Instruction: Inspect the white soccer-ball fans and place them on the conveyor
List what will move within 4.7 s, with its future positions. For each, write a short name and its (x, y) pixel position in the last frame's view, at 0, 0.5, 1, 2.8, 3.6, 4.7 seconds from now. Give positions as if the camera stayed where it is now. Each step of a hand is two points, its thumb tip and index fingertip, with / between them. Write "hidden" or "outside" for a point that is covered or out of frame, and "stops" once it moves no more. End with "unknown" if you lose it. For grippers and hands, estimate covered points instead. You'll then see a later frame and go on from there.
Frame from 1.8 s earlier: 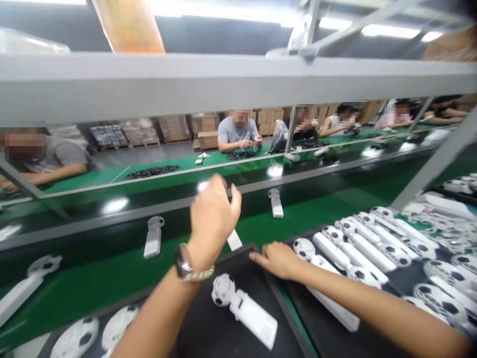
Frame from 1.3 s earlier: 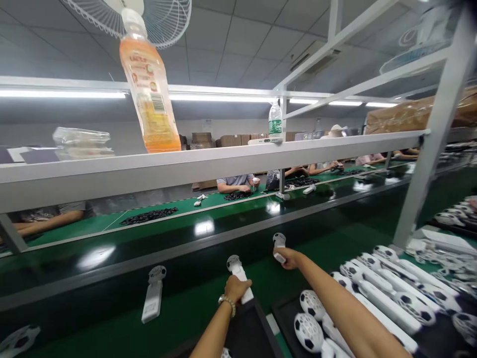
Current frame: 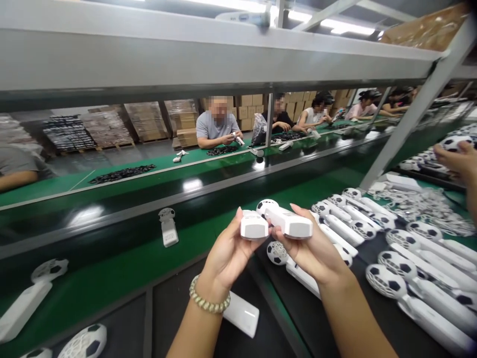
white soccer-ball fan: (238, 311) (238, 311) (238, 311) (238, 311) (264, 235) (274, 243)
white soccer-ball fan: (253, 225) (237, 221) (242, 228) hidden hidden hidden
white soccer-ball fan: (285, 220) (303, 220) (437, 342) hidden hidden hidden
white soccer-ball fan: (168, 227) (168, 227) (168, 227) (229, 204) (226, 218) (245, 223)
left hand: (240, 210)/(257, 212) (250, 225)/(248, 209) (255, 234)/(253, 216) (237, 192)/(240, 193) (220, 214)/(226, 209) (238, 215)/(248, 211)
right hand: (288, 206)/(271, 210) (293, 229)/(284, 215) (465, 334)/(418, 294) (267, 326)/(259, 293) (268, 228)/(265, 225) (274, 228)/(263, 225)

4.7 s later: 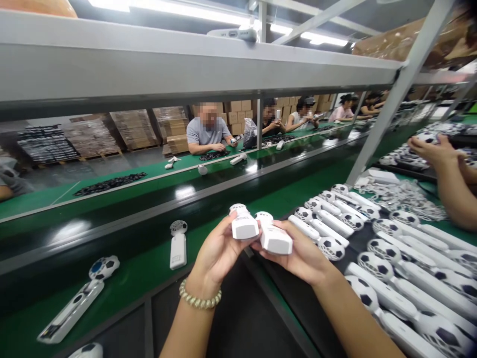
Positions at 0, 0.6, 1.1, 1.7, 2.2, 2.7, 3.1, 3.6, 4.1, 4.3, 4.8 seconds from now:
white soccer-ball fan: (272, 235) (379, 303) (355, 324) (299, 274) (294, 261) (224, 323) (221, 345) stops
white soccer-ball fan: (243, 222) (247, 227) (263, 245) (228, 225) (188, 220) (156, 228) (161, 228) (176, 219) (200, 216) (203, 216) (213, 220)
white soccer-ball fan: (178, 245) (178, 245) (178, 245) (178, 245) (178, 245) (178, 245) (210, 217) (203, 221) (206, 232) (248, 214) (292, 234)
left hand: (236, 213)/(245, 210) (246, 226)/(253, 216) (269, 227)/(277, 232) (226, 212)/(231, 213) (180, 210)/(184, 208) (138, 220)/(146, 210) (145, 221)/(152, 209) (168, 214)/(172, 206) (196, 210)/(203, 204) (200, 211)/(208, 205) (214, 213)/(218, 208)
right hand: (271, 224)/(260, 222) (417, 322)/(387, 282) (335, 305)/(332, 293) (289, 281)/(286, 250) (281, 258)/(288, 248) (233, 337)/(233, 301) (226, 219)/(230, 223) (228, 212)/(222, 215) (239, 218)/(232, 218) (268, 218)/(265, 208) (301, 216)/(311, 216)

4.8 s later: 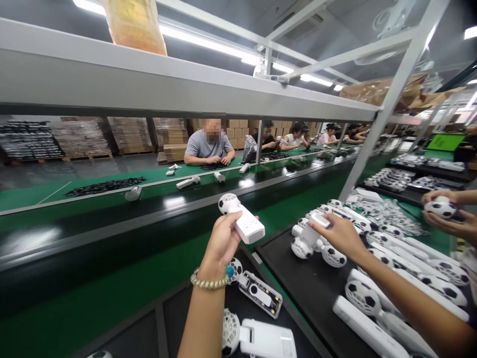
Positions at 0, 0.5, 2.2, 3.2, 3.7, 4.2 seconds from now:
white soccer-ball fan: (241, 219) (258, 229) hidden (230, 225) (250, 229) (260, 232)
white soccer-ball fan: (311, 234) (311, 250) hidden hidden hidden hidden
open-backed soccer-ball fan: (255, 289) (255, 289) (255, 289) (268, 270) (329, 255) (300, 245)
left hand: (241, 212)/(244, 209) (269, 228)/(264, 220) (239, 224)/(230, 220) (226, 205)/(228, 207) (247, 213)/(247, 211) (259, 215)/(262, 215)
right hand: (312, 222)/(319, 223) (317, 258)/(321, 251) unknown

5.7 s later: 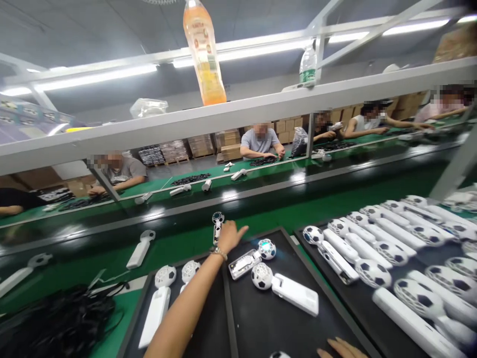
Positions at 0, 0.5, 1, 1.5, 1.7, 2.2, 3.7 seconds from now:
white soccer-ball fan: hidden hidden hidden (317, 261) (335, 238) (345, 246) hidden
open-backed soccer-ball fan: (218, 229) (242, 219) (250, 297) hidden hidden hidden hidden
open-backed soccer-ball fan: (282, 355) (282, 355) (282, 355) outside outside outside (375, 310)
left hand: (245, 232)/(238, 229) (238, 236)/(236, 225) (231, 312)/(236, 287) (329, 293)/(329, 265) (335, 221)/(352, 221) (333, 224)/(357, 232) (392, 313)/(377, 329)

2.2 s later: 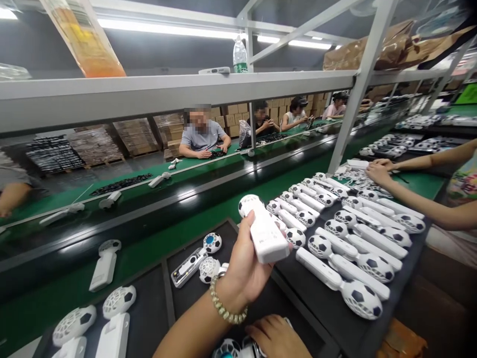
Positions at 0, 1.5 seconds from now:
open-backed soccer-ball fan: (240, 350) (299, 267)
left hand: (254, 212)/(272, 214) (305, 268)/(299, 284)
right hand: (246, 350)/(247, 329) (323, 271)/(316, 261)

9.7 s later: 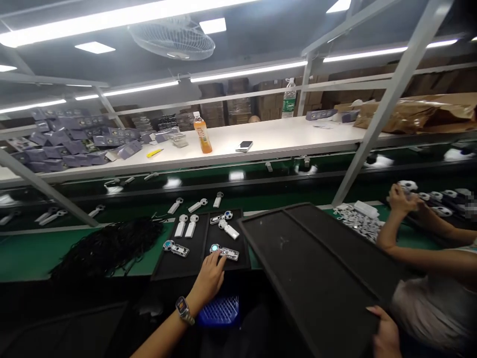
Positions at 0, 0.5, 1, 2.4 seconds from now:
white soccer-ball fan: (218, 200) (218, 200) (218, 200) (250, 217)
white soccer-ball fan: (198, 206) (198, 206) (206, 204) (212, 202)
empty black tray: (320, 273) (298, 254) (281, 240) (281, 240)
left hand: (220, 272)/(228, 257) (203, 235)/(204, 229) (210, 203)/(209, 202) (210, 195)/(214, 194)

